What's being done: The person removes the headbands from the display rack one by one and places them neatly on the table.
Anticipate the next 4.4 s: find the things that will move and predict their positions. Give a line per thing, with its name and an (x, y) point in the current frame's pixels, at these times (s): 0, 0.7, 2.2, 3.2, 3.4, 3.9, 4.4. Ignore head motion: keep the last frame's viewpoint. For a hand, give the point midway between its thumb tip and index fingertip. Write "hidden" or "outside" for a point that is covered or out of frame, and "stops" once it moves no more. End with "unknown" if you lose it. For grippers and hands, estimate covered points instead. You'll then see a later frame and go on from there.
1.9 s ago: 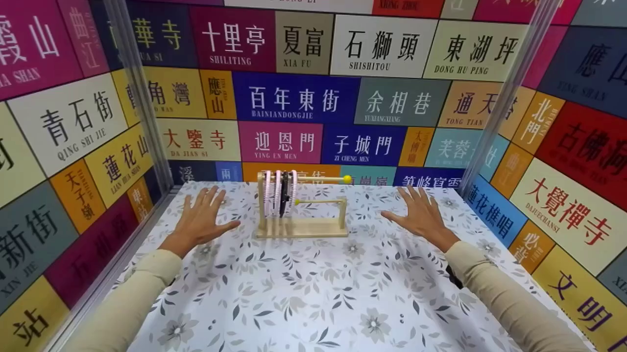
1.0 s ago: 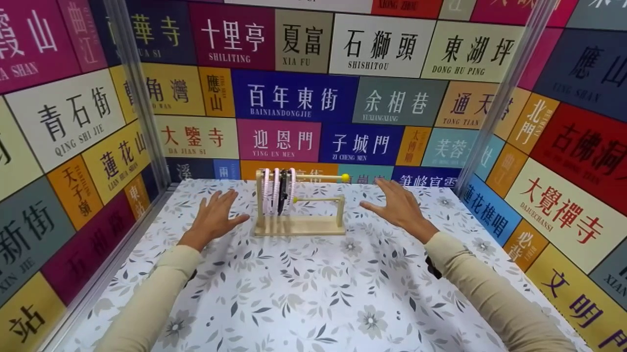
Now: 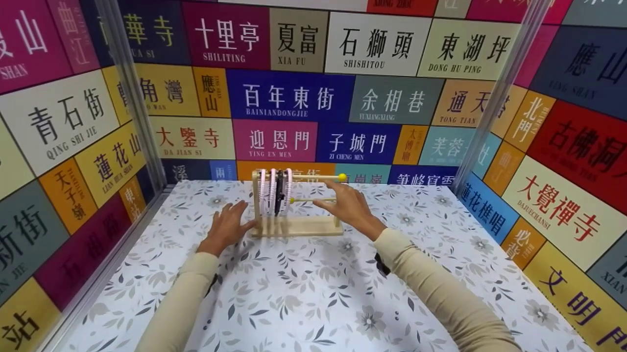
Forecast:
pink toothed headband: (288, 191) (288, 191) (288, 182) (303, 180) (309, 178) (325, 178) (337, 179)
left hand: (258, 207) (263, 213) (267, 224) stops
right hand: (324, 186) (298, 187) (304, 188) (319, 183) (324, 182) (344, 179) (361, 176)

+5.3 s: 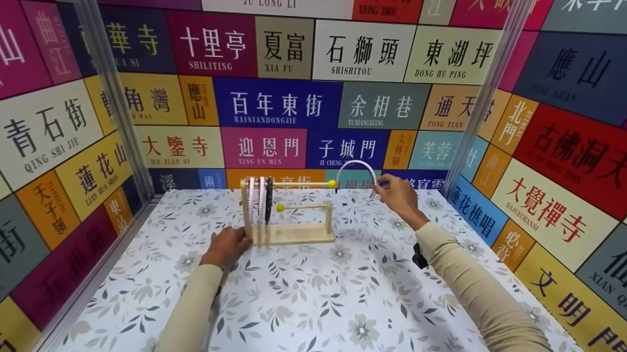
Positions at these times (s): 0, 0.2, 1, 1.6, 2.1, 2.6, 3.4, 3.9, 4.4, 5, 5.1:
pink toothed headband: (357, 183) (358, 191) (358, 220) (354, 227) stops
right hand: (379, 180) (384, 187) (383, 211) (378, 216) (378, 217) (370, 205) (336, 198) (306, 197) (281, 198) (275, 200) (276, 200)

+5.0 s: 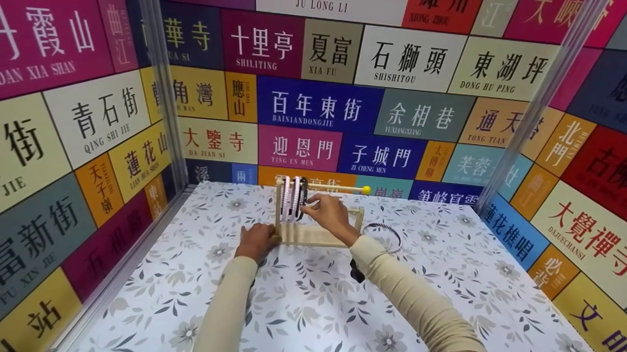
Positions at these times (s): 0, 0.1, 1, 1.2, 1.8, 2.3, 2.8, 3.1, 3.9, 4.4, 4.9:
black headband: (302, 198) (302, 198) (312, 191) (316, 188) (328, 181) (343, 180) (367, 180) (377, 182) (399, 193) (414, 209) (431, 232)
right hand: (309, 201) (310, 201) (323, 194) (330, 190) (344, 185) (361, 183) (384, 185) (397, 186) (423, 196) (440, 211) (456, 232)

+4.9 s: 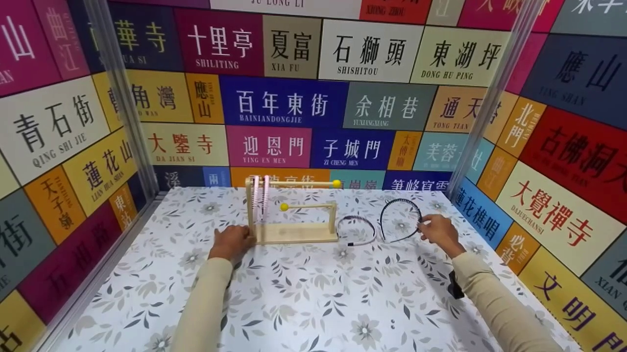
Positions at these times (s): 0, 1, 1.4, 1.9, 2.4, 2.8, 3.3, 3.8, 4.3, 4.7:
black headband: (401, 220) (397, 233) stops
right hand: (425, 218) (422, 229) (422, 229) (419, 222) (401, 208) (373, 200) (337, 196) (297, 197) (276, 200) (269, 197)

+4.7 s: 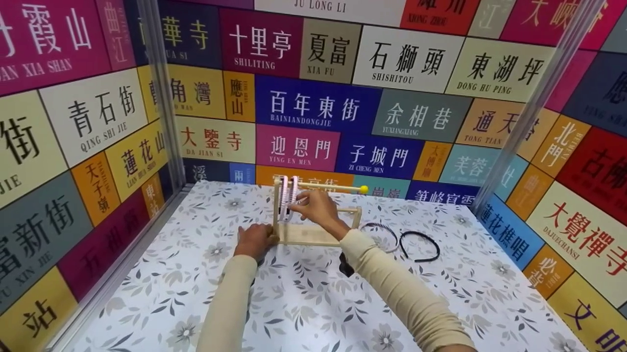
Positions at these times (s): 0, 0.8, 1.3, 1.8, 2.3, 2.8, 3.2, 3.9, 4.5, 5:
pink toothed headband: (293, 196) (293, 195) (299, 190) (308, 186) (317, 182) (332, 182) (342, 181) (358, 184) (372, 186) (384, 191)
right hand: (297, 198) (301, 198) (309, 196) (319, 191) (332, 188) (347, 188) (356, 188) (373, 189) (390, 191) (404, 196)

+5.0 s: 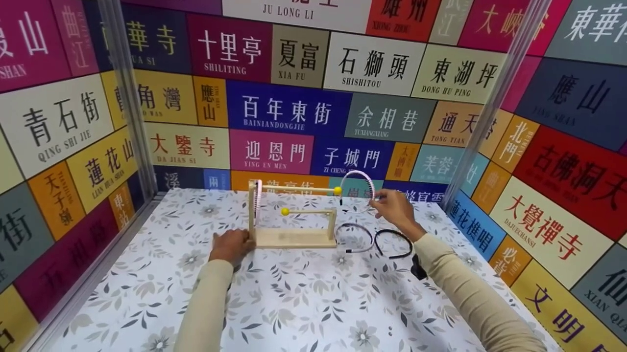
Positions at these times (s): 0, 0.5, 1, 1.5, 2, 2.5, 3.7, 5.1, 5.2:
pink toothed headband: (357, 192) (361, 203) (362, 227) (358, 252) (359, 267) (360, 269) (360, 269) hidden hidden
right hand: (376, 195) (382, 206) (387, 226) (383, 250) (385, 266) (388, 265) (345, 221) (266, 200) (264, 200)

